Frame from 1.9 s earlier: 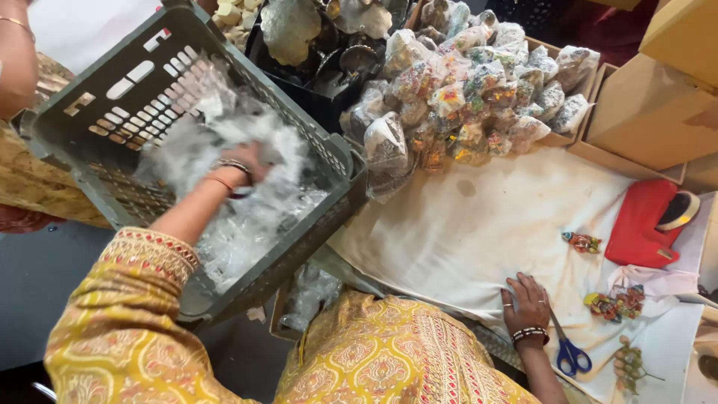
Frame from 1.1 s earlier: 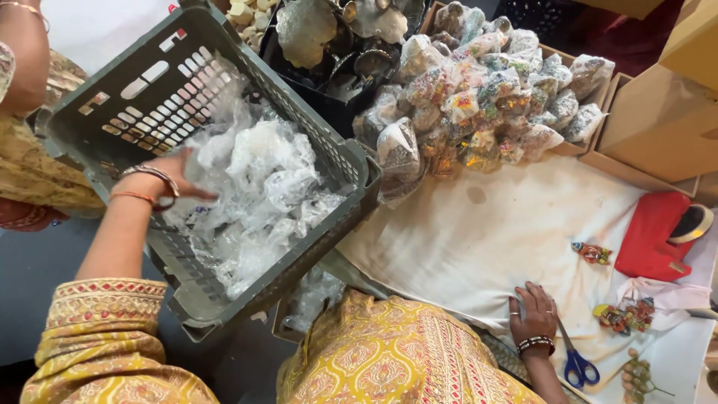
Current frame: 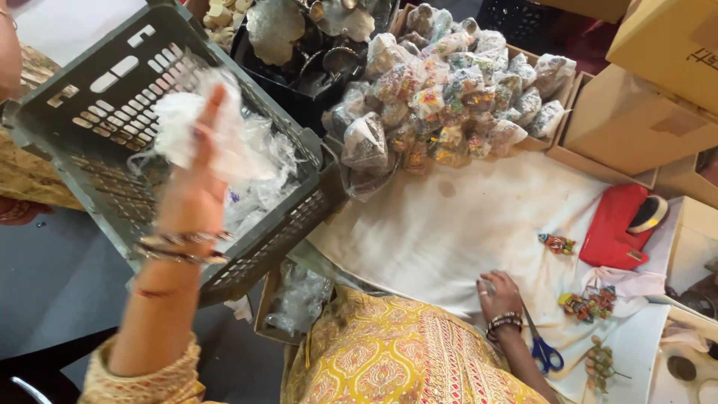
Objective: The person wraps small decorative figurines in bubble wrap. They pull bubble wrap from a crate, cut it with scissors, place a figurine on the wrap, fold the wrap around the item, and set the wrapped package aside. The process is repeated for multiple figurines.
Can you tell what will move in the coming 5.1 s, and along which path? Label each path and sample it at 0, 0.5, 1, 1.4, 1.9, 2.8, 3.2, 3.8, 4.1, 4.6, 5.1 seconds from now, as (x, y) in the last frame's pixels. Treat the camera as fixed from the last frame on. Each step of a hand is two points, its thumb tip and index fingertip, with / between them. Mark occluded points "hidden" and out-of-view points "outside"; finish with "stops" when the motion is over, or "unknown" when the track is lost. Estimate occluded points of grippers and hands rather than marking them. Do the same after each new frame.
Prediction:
clear plastic wrap sheet: (208, 118) (342, 196) (374, 204) (407, 210) (461, 235) (477, 242) (471, 251) (467, 247) (506, 257) (494, 267) (489, 245)
bunch of crumpled plastic wrap: (219, 146) (242, 168) stops
left hand: (205, 128)/(224, 88) (386, 238)/(356, 175) (307, 193)/(323, 157) (297, 180)/(297, 176) (428, 218)/(424, 190) (474, 255)/(479, 247) (449, 240)/(449, 233) (421, 218)/(420, 210) (427, 216)/(426, 210) (465, 259)/(471, 257) (467, 246)/(466, 244)
right hand: (480, 283)/(485, 276) (373, 274)/(365, 248) (413, 274)/(396, 236) (472, 269)/(450, 260) (500, 259)/(501, 244) (512, 257)/(485, 247) (509, 262)/(513, 261) (519, 258)/(515, 257) (533, 258)/(529, 254) (528, 261)/(525, 257) (488, 264)/(486, 254)

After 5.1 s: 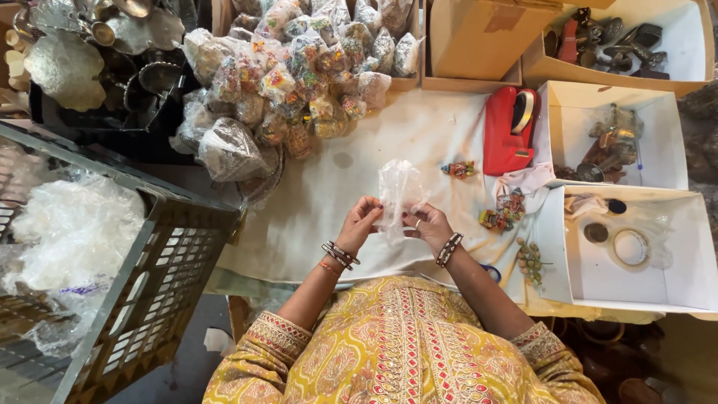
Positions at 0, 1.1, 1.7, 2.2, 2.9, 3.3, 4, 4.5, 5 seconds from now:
clear plastic wrap sheet: (399, 198) (390, 206) (400, 199) (403, 205) (386, 216) (392, 211) (380, 202) (391, 200) (433, 235)
left hand: (379, 208)/(379, 205) (366, 221)/(367, 213) (379, 214)/(370, 196) (378, 211)/(380, 206) (360, 193)/(362, 195) (380, 210)/(380, 203) (345, 194)/(347, 197) (409, 227)/(417, 216) (407, 230)/(406, 224)
right hand: (405, 216)/(403, 206) (422, 207)/(419, 202) (423, 201)/(420, 199) (423, 201)/(434, 175) (411, 211)/(407, 206) (419, 204)/(415, 202) (440, 205)/(438, 206) (422, 230)/(417, 213) (454, 220)/(447, 216)

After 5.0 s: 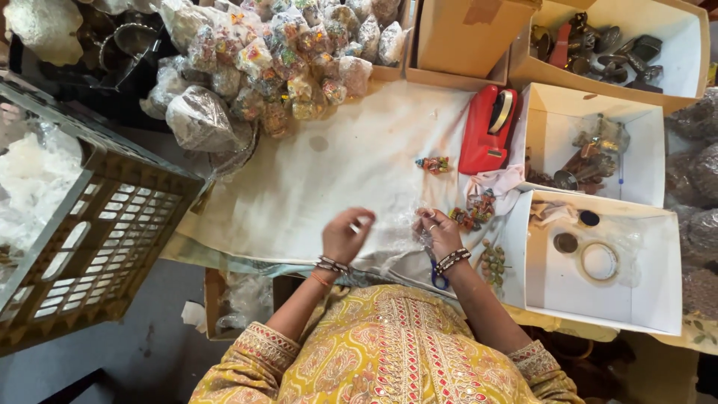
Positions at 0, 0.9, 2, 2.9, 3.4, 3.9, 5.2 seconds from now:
clear plastic wrap sheet: (402, 230) (353, 209) (348, 212) (347, 213) (337, 196) stops
left hand: (372, 221)/(372, 215) (330, 169)/(329, 180) (330, 190)/(332, 189) (334, 190)/(340, 190) (335, 189)/(334, 188) (327, 169)/(331, 170) (308, 168)/(308, 163)
right hand: (423, 217)/(418, 212) (395, 212)/(393, 212) (381, 187)/(378, 189) (385, 196)/(383, 196) (350, 187)/(356, 183) (359, 190)/(360, 190) (377, 189)/(374, 191)

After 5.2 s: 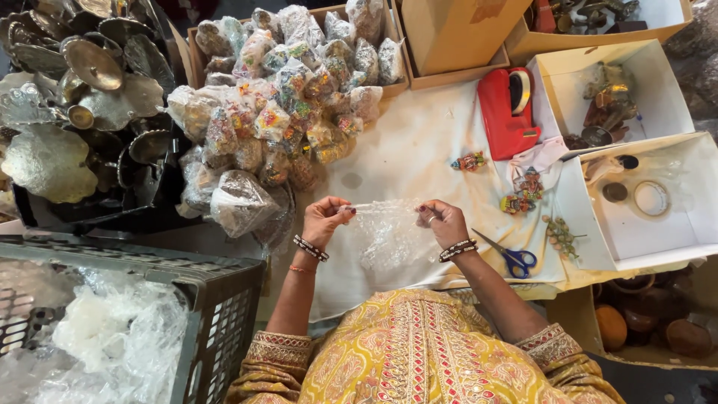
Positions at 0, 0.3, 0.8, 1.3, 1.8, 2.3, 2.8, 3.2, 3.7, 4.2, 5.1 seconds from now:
clear plastic wrap sheet: (388, 231) (387, 226) (408, 233) (401, 233) (379, 225) (366, 227) (369, 226) (370, 227) (373, 232) stops
blue-handled scissors: (509, 256) (509, 256) (509, 256) (509, 256) (509, 256) (508, 252) (482, 254) (440, 241) (416, 237) (417, 235) (417, 229)
left hand: (351, 210)/(348, 205) (336, 201)/(335, 196) (396, 232)/(379, 198) (392, 220)/(396, 221) (374, 219)/(375, 215) (366, 215)/(367, 214) (372, 215)/(374, 213) (376, 218)/(376, 219) (381, 226)/(385, 224) (374, 216)/(376, 216) (384, 224)/(385, 227)
right hand: (422, 208)/(418, 210) (425, 206)/(421, 208) (415, 211)/(410, 211) (413, 216)/(409, 215) (460, 220)/(457, 217) (514, 267)/(521, 250) (489, 272)/(486, 255) (441, 271)/(438, 243) (427, 263)/(420, 235) (429, 257)/(418, 236) (424, 254)/(415, 231)

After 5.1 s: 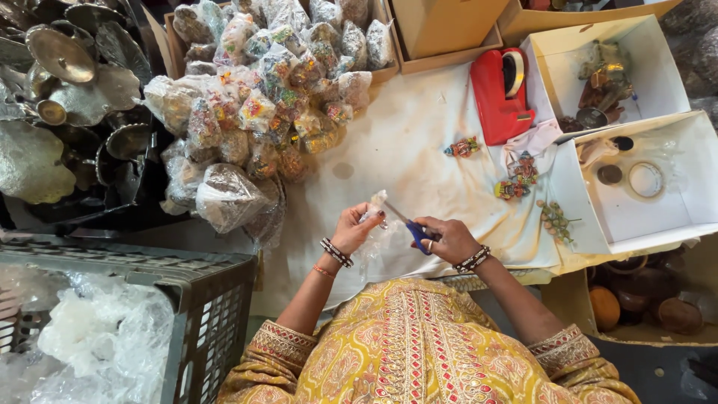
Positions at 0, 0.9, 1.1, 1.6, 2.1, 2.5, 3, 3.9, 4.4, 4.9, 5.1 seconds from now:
clear plastic wrap sheet: (376, 222) (366, 197) (380, 208) (421, 227) (429, 220) (407, 220) (403, 224) (405, 217) (405, 214) (392, 216) (398, 220)
blue-handled scissors: (412, 227) (476, 237) (493, 242) stops
left hand: (382, 216)/(383, 218) (365, 201)/(371, 198) (386, 216)/(394, 214) (380, 222)/(385, 211) (327, 225)/(334, 217) (394, 234)/(384, 196) (400, 224)/(403, 220) (345, 200)/(333, 188) (396, 241)/(400, 234) (404, 248)/(407, 246) (402, 258)/(403, 253)
right hand: (424, 245)/(414, 222) (493, 243)/(490, 229) (464, 231)/(462, 212) (440, 225)/(447, 225) (451, 214)/(448, 214) (424, 214)/(421, 215) (412, 223)/(404, 206) (432, 200)/(436, 211) (438, 204)/(445, 200) (410, 226)/(398, 212) (403, 238)/(403, 203)

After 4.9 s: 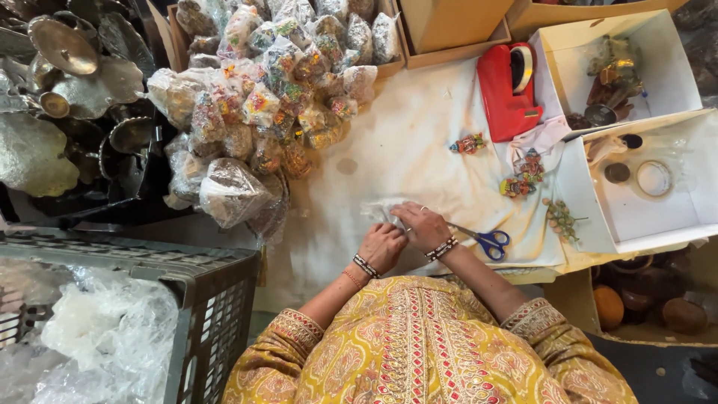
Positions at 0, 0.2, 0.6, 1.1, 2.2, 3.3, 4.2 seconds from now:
clear plastic wrap sheet: (388, 213) (394, 217) (388, 216) (384, 214) (395, 203) stops
left hand: (400, 245)/(403, 243) (397, 255)/(399, 250) (381, 215)/(368, 208) (351, 204)/(346, 196) (390, 245)/(398, 232) (383, 212)/(380, 193) (405, 243)/(402, 204)
right hand: (406, 223)/(394, 209) (399, 235)/(399, 200) (395, 252)/(399, 202) (408, 232)/(411, 197) (411, 183)/(414, 182) (395, 217)/(394, 185) (399, 209)/(394, 184)

